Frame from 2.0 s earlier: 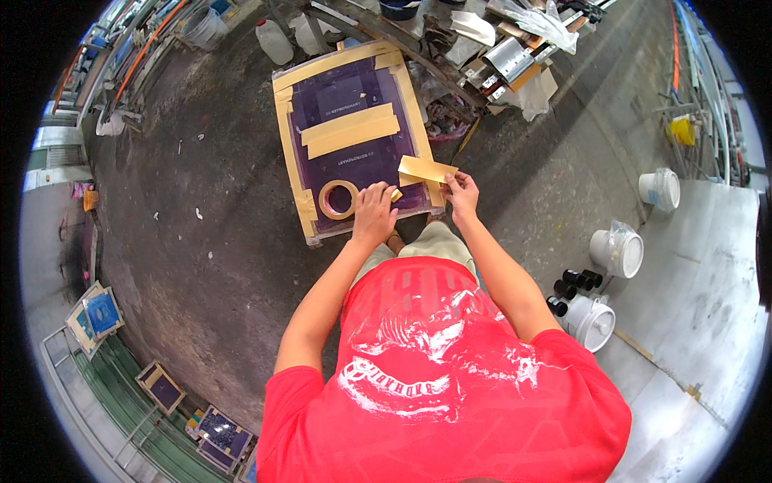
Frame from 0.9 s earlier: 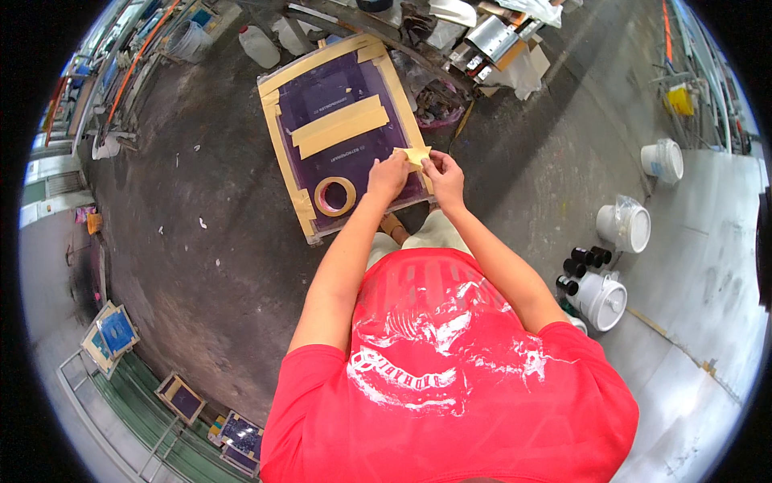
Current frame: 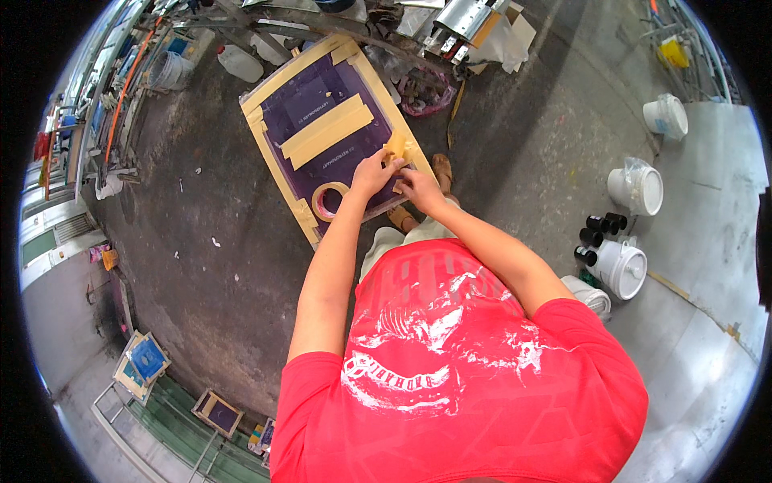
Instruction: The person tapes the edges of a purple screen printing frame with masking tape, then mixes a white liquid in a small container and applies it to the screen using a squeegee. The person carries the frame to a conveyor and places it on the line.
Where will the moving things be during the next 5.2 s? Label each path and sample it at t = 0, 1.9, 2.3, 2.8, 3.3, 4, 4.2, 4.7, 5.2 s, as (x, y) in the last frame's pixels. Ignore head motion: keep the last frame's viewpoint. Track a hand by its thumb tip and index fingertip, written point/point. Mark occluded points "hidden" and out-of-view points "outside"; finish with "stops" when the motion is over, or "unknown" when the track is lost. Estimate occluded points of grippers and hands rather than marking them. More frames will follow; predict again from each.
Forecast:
small scrap of masking tape: hidden (395, 210) (405, 211) (395, 201) (329, 207) (366, 209) (373, 197) (379, 206) (380, 205)
left hand: (401, 161)/(389, 154) (391, 205)/(395, 206) (397, 203)/(404, 204) (387, 193)/(393, 193) (320, 202)/(324, 199) (359, 205)/(364, 200) (365, 203)/(370, 194) (363, 200)/(371, 198) (376, 206)/(378, 205)
right hand: (399, 184)/(400, 177) (400, 203)/(402, 204) (406, 202)/(408, 204) (399, 197)/(397, 192) (444, 105)/(441, 102) (448, 82)/(445, 80) (386, 185)/(380, 182) (387, 200)/(383, 197) (385, 199)/(380, 194)

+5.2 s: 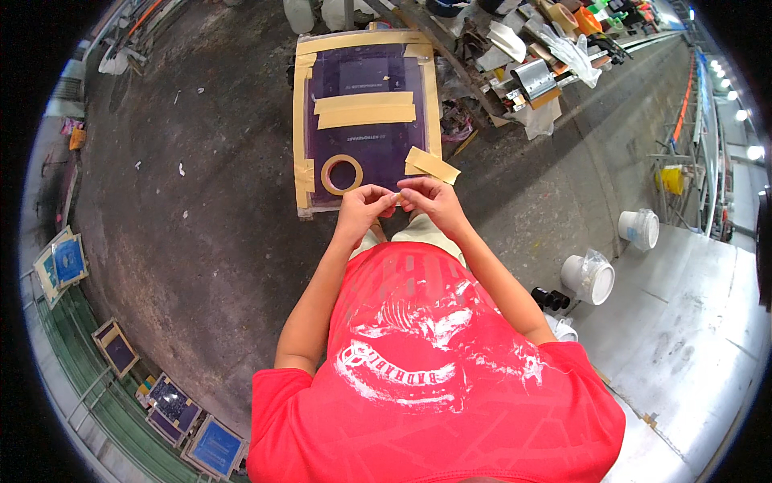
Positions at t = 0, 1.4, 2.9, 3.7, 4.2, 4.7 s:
strip of masking tape: (433, 165) (429, 167) (411, 159) (420, 163) (429, 168) (428, 170)
left hand: (393, 196)/(394, 196) (428, 186)/(429, 168) (408, 159)/(405, 164) (420, 198)/(426, 166) (417, 207)/(428, 162) (414, 208)/(430, 165)
right hand: (407, 193)/(401, 187) (443, 177)/(443, 181) (426, 166)/(429, 169) (431, 168)/(434, 164) (439, 175)/(437, 181) (436, 177)/(433, 182)

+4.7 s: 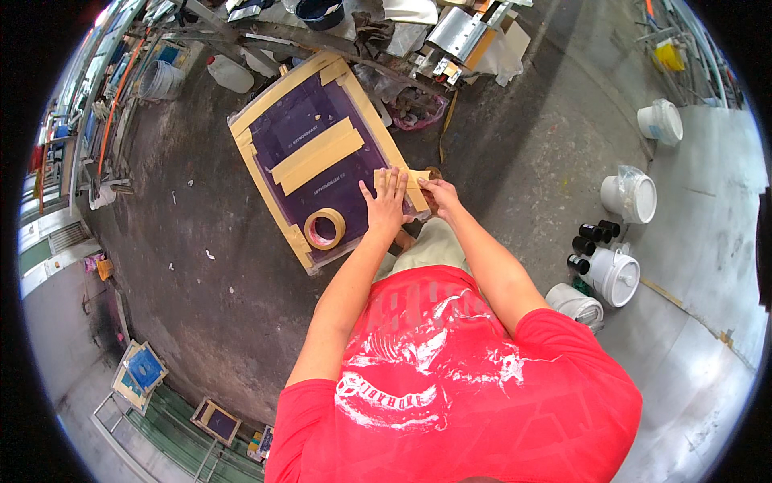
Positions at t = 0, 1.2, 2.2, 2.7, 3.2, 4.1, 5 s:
strip of masking tape: (405, 179) (386, 181) (386, 183) (385, 183) (386, 181) (382, 187) (382, 187)
left hand: (409, 221)/(404, 174) (392, 214)/(385, 191) (387, 217)/(383, 191) (386, 221)/(382, 190) (387, 226)/(382, 191) (363, 213)/(345, 193) (346, 238)/(328, 224)
right hand: (419, 178)/(420, 183) (401, 180)/(410, 182) (401, 178)/(408, 179) (403, 170)/(407, 172) (391, 180)/(403, 170) (424, 169)/(421, 171) (462, 211)/(461, 210)

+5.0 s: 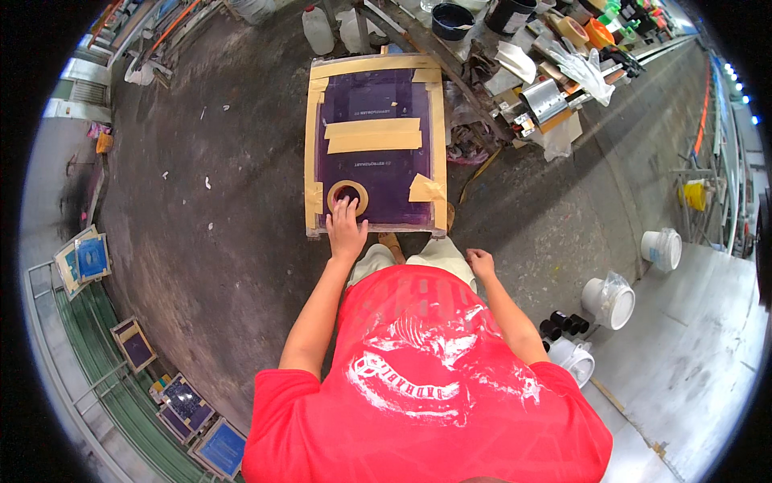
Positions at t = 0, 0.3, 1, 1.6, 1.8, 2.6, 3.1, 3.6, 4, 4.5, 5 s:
purple screen printing frame: (375, 144) (375, 144) (375, 144) (375, 144) (375, 144) (375, 146) (343, 163) (242, 121) (304, 180) (305, 137) (249, 237)
masking tape roll: (347, 198) (351, 202) (478, 80) (575, 30) (578, 33) stops
left hand: (364, 222)/(355, 201) (364, 218)/(358, 208) (403, 209)/(395, 192) (383, 251)/(374, 242) (389, 242)/(379, 232) (320, 181)/(309, 190) (279, 211)/(288, 226) (166, 219)/(180, 198) (201, 239)/(219, 211) (252, 196)/(254, 204) (292, 293)/(313, 282)
right hand: (468, 250)/(467, 248) (464, 237)/(464, 233) (483, 96)/(488, 85) (579, 38)/(584, 32) (577, 35)/(583, 28) (433, 182)/(450, 172) (410, 164)/(418, 171) (367, 73)/(342, 81) (374, 134)/(366, 135) (349, 87)/(346, 87) (338, 211)/(330, 189)

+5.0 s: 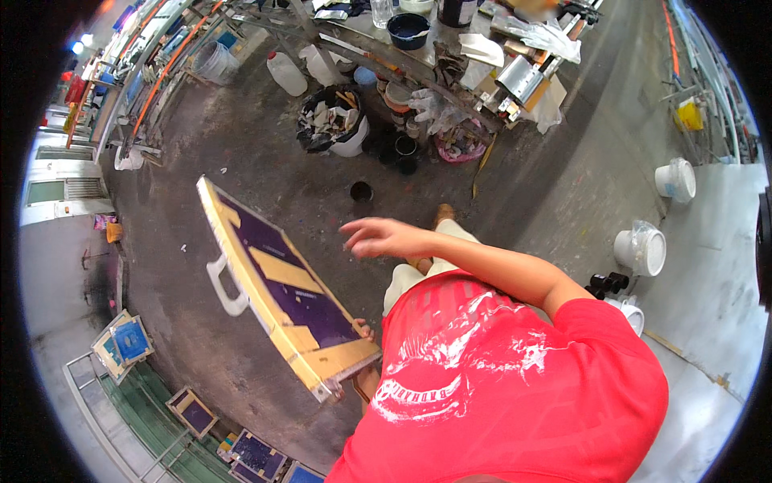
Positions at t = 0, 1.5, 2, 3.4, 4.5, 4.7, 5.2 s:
purple screen printing frame: (283, 290) (266, 168) (303, 178) (348, 148) stops
dark blue ink cup: (408, 31) (408, 31) (408, 31) (408, 31) (408, 31) (406, 29) (425, 30)
left hand: (338, 330)/(356, 315) (295, 237)/(320, 225) (286, 238)/(295, 246) (306, 191)/(295, 193) (279, 248)/(273, 252) (292, 145)/(282, 143) (379, 32)/(358, 24)
right hand: (361, 248)/(347, 229) (488, 148)/(505, 145) (377, 111)/(358, 121) (405, 191)/(417, 179) (416, 66)/(433, 49) (405, 55)/(426, 37) (425, 57)/(445, 40)

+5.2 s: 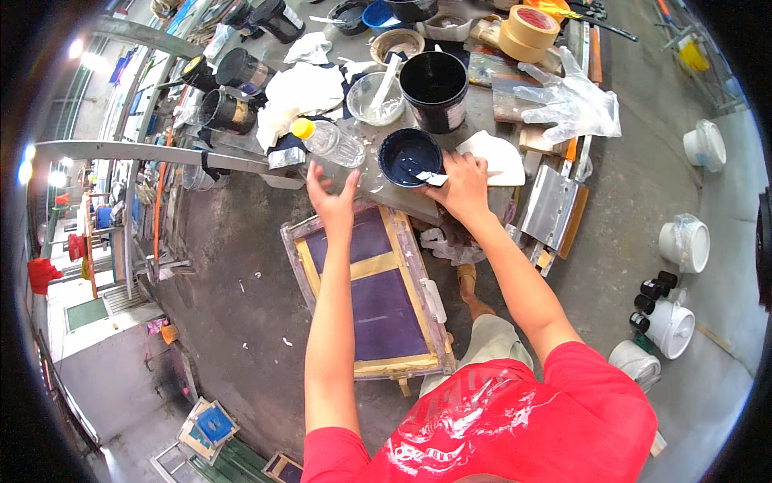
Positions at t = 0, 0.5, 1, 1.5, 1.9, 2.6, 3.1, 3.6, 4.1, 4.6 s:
dark blue ink cup: (410, 158) (346, 151) (318, 148) stops
clear bottle with yellow cap: (330, 142) (288, 217) (351, 178) (389, 142) stops
clear container of white liquid: (376, 100) (376, 100) (376, 100) (376, 100) (375, 100) (357, 94) (261, 248) (343, 425) (338, 442) (350, 440)
white plastic spatula: (386, 82) (386, 82) (386, 82) (386, 82) (386, 82) (368, 76) (267, 208) (353, 387) (338, 442) (348, 445)
left hand: (353, 173)/(323, 166) (312, 218)/(291, 213) (379, 188)/(357, 177) (387, 161)/(373, 141) (359, 124)/(365, 121) (372, 112)/(345, 112) (290, 251)/(260, 245) (376, 415)/(325, 395) (370, 434)/(326, 413) (376, 434)/(334, 409)
right hand: (423, 190)/(441, 153) (362, 177)/(374, 136) (413, 264)/(409, 254) (453, 302)/(450, 298) (495, 321)/(494, 319) (498, 326)/(498, 326) (487, 336)/(487, 330) (359, 392)/(356, 368) (357, 451)/(337, 454) (366, 460)/(344, 460)

